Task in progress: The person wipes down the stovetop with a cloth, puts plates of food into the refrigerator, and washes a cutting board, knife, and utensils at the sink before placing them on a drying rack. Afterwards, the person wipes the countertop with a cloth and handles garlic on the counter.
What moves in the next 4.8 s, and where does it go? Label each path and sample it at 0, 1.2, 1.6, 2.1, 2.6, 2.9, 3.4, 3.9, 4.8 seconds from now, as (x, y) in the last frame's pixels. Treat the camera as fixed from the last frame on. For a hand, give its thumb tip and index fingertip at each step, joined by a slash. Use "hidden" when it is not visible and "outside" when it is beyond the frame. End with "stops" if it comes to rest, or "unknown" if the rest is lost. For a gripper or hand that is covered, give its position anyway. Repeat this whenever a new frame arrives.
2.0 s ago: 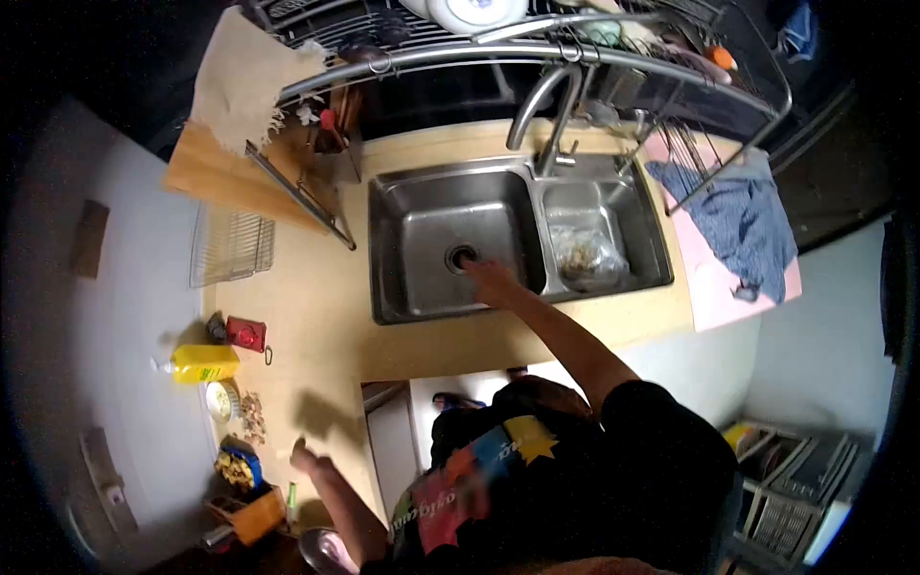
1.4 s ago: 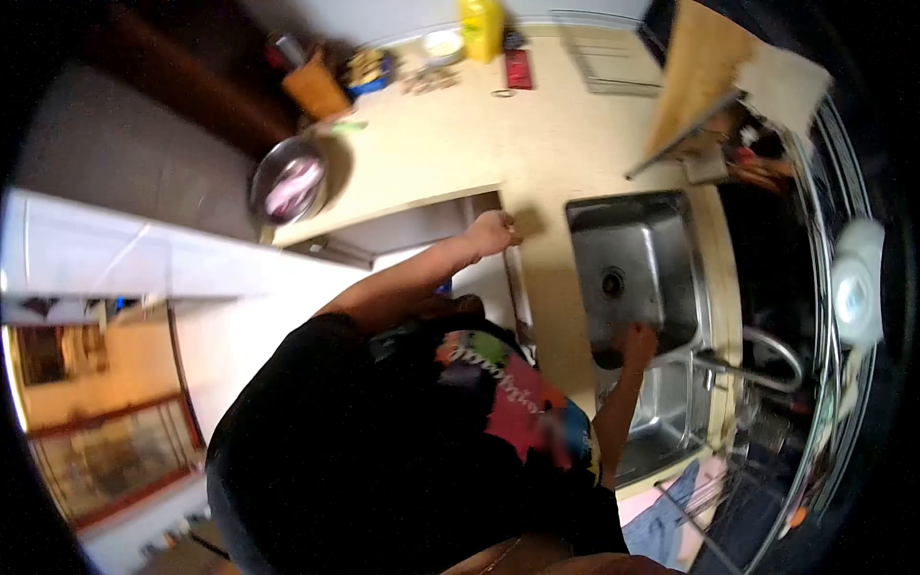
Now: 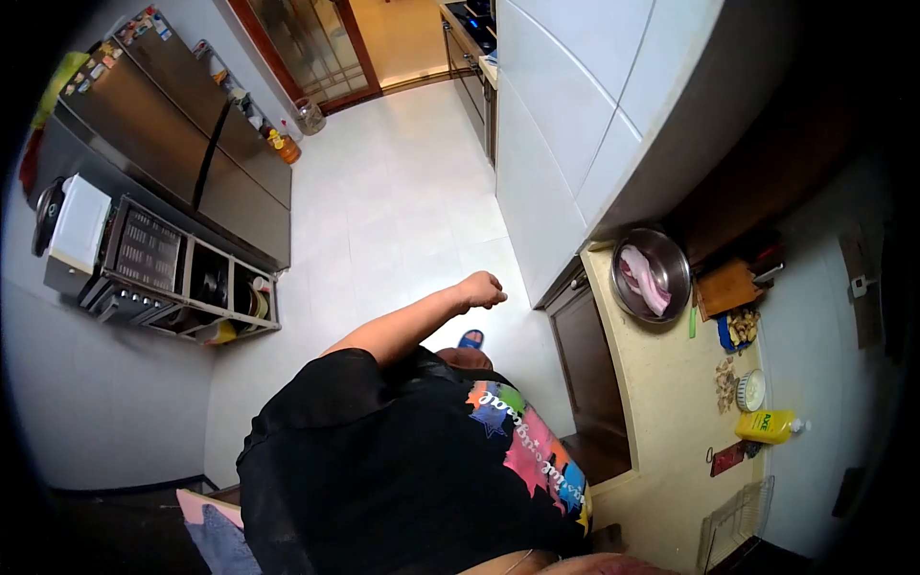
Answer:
blue cloth: hidden (452, 11) outside (274, 55) (171, 38) (55, 187) hidden hidden hidden
left hand: (506, 297)/(502, 295) (316, 146)/(319, 151) (256, 147)/(259, 154) (290, 65)/(301, 72) (208, 28)/(210, 44) (79, 154)/(116, 171) (125, 174)/(159, 201) unknown
right hand: (622, 535)/(629, 548) (430, 56)/(439, 51) (431, 15)/(446, 5) (277, 71)/(287, 69) (171, 58)/(182, 55) (57, 207)/(65, 210) unknown

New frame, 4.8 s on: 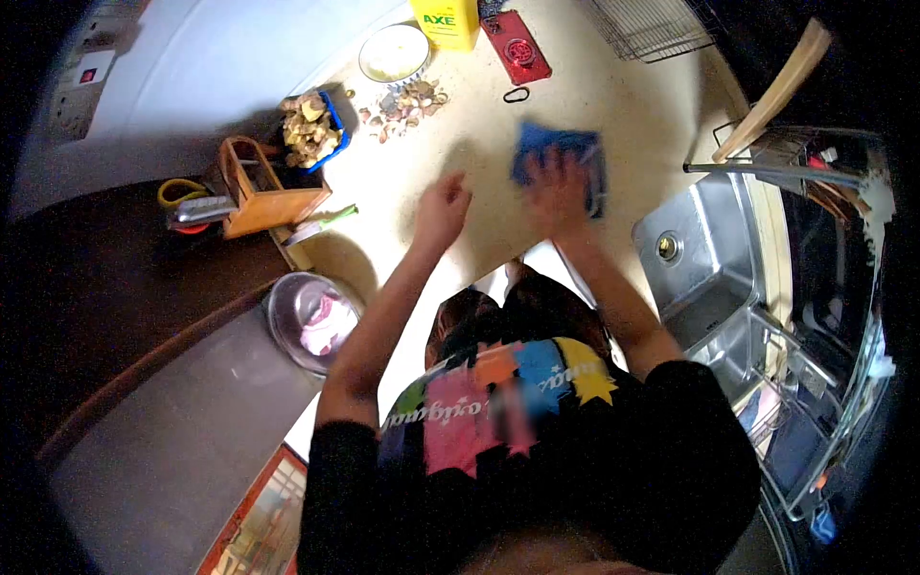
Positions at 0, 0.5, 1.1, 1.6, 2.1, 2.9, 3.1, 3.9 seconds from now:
blue cloth: (561, 165) (602, 85) (538, 170) (477, 135) stops
black carabiner: (516, 95) (520, 100) (442, 219) (372, 248) (379, 251) (380, 249) (380, 248) hidden
white striped bowl of garlic: (394, 55) (394, 55) (394, 55) (394, 55) (381, 64) (430, 74) (514, 80) (549, 78)
pile of garlic and ginger peels: (404, 109) (404, 109) (404, 109) (393, 113) (396, 132) stops
left hand: (466, 194)/(461, 179) (515, 103)/(512, 100) (450, 218)/(441, 224) (377, 250)/(374, 252) (389, 255)/(379, 255) (391, 254)/(377, 251) (392, 254)/(376, 251) (390, 245)/(374, 242)
right hand: (529, 189)/(533, 156) (582, 99)/(583, 69) (525, 203)/(515, 169) (412, 113)/(414, 84) (406, 104)/(406, 93) (459, 82)/(455, 82) (538, 98)/(531, 97) (536, 108)/(538, 111)

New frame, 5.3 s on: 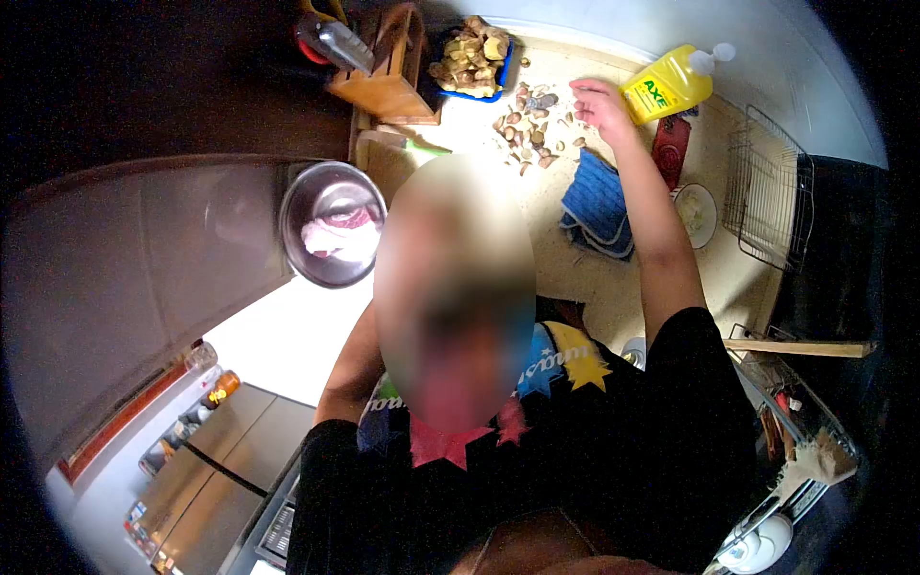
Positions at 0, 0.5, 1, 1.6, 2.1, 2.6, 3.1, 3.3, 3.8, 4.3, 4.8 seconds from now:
small bunch of gray coins: (542, 102) (534, 102) (535, 104) (537, 103) hidden hidden hidden hidden (470, 203) (475, 207) (471, 212)
left hand: (446, 228)/(423, 194) (457, 234)/(442, 198) (456, 238)/(442, 204) (474, 207)/(460, 189) (474, 158)/(508, 164) (484, 174)/(490, 183) (477, 184)/(485, 176) (475, 185)/(486, 182) (468, 179)/(484, 188) (469, 181)/(484, 191) (468, 187)/(481, 196)
right hand: (575, 91)/(569, 87) (536, 104)/(551, 96) (561, 96)/(561, 97) (540, 121)/(546, 121) (483, 196)/(481, 190) (540, 102)/(550, 101) (533, 109)/(544, 107) (543, 115)/(549, 116) (549, 105)/(549, 100) (538, 128)/(546, 120) (527, 146)/(539, 140)

